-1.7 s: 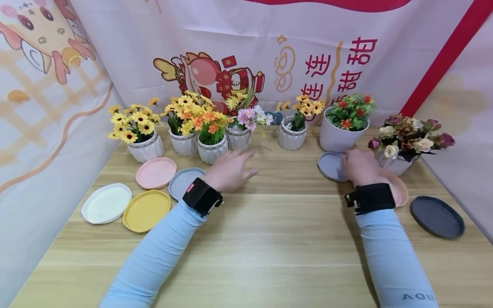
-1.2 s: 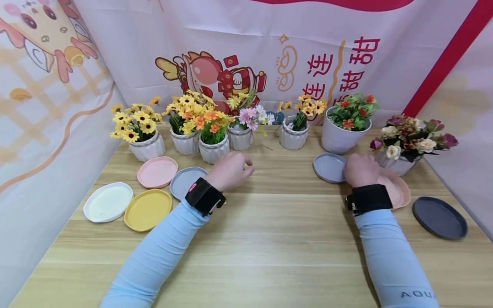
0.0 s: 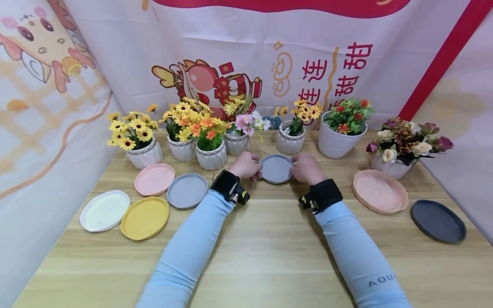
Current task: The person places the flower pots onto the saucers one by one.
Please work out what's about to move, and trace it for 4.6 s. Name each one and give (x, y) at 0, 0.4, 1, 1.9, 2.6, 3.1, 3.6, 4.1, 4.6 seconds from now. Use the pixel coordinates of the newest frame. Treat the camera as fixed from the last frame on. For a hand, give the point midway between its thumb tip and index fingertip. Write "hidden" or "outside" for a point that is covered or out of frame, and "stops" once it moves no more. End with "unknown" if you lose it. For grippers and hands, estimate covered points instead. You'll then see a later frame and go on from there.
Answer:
ribbed pot with golden daisies: (292, 134) (292, 134) (291, 135) (290, 134) (277, 153) (277, 152) (280, 149) stops
right hand: (289, 165) (296, 154) (296, 135) (298, 125) (282, 143) (284, 144) (286, 141) (286, 141) (310, 134)

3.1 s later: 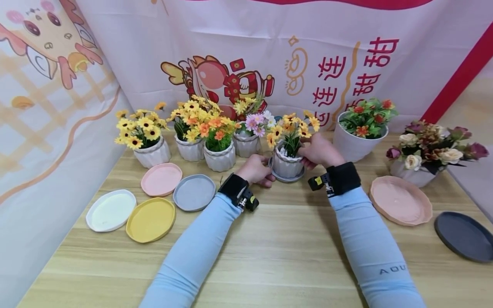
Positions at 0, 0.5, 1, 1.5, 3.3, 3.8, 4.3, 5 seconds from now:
large pink scalloped saucer: (401, 200) (401, 200) (401, 200) (401, 200) (392, 201) (356, 179) (340, 178) (339, 174)
left hand: (266, 165) (270, 164) (271, 164) (271, 165) (314, 200) (319, 174) (318, 180) (318, 176)
right hand: (297, 146) (298, 143) (298, 143) (325, 136) (411, 213) (376, 184) (357, 185) (374, 146)

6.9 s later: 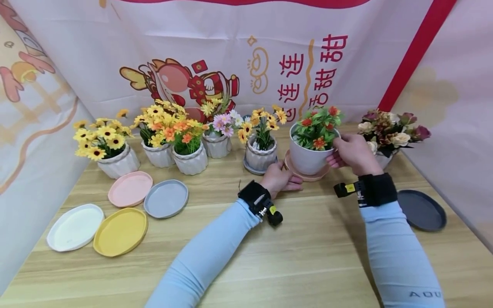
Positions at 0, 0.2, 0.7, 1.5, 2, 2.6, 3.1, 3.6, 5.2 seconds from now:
dark charcoal saucer: (420, 210) (420, 210) (420, 210) (420, 210) (420, 210) (420, 209) (400, 199) (381, 190) (359, 180)
left hand: (284, 167) (285, 166) (286, 166) (286, 167) (289, 169) (295, 187) (299, 193) (310, 197) (336, 178)
right hand: (329, 140) (330, 138) (330, 135) (331, 137) (398, 146) (438, 205) unknown

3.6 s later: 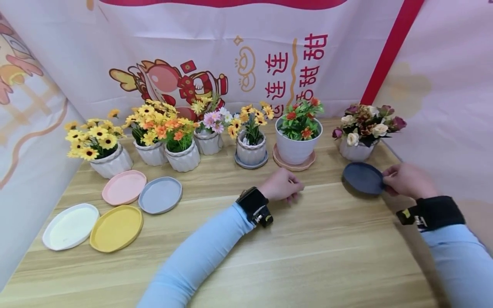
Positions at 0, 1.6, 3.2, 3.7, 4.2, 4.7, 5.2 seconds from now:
dark charcoal saucer: (364, 178) (341, 170) (345, 165) stops
ribbed pot with cream and purple roses: (364, 133) hidden (354, 140) (353, 141) stops
left hand: (298, 188) (322, 170) (330, 164) (330, 164) (320, 166) (254, 170) (142, 160)

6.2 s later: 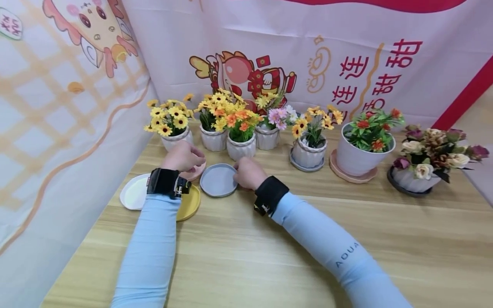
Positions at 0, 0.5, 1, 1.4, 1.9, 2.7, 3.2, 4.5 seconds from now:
gray saucer: (220, 180) (234, 177) (280, 181) (312, 185) (340, 195) (344, 198) stops
left hand: (200, 160) (210, 159) (254, 169) (292, 176) (319, 187) (310, 176) (210, 129) (231, 140)
right hand: (231, 174) (246, 171) (293, 174) (325, 180) (353, 188) (355, 192) stops

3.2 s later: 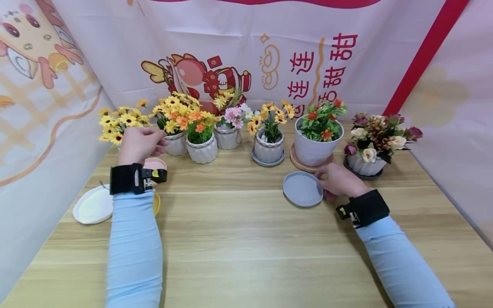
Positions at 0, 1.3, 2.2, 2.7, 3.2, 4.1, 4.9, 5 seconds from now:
ribbed pot with orange and yellow flowers: (201, 139) (203, 140) (201, 142) (216, 144) (253, 151) (306, 167) (312, 168) (311, 168)
left hand: (164, 133) (190, 143) (190, 145) (203, 142) (239, 148) (287, 168) (290, 173) (290, 172)

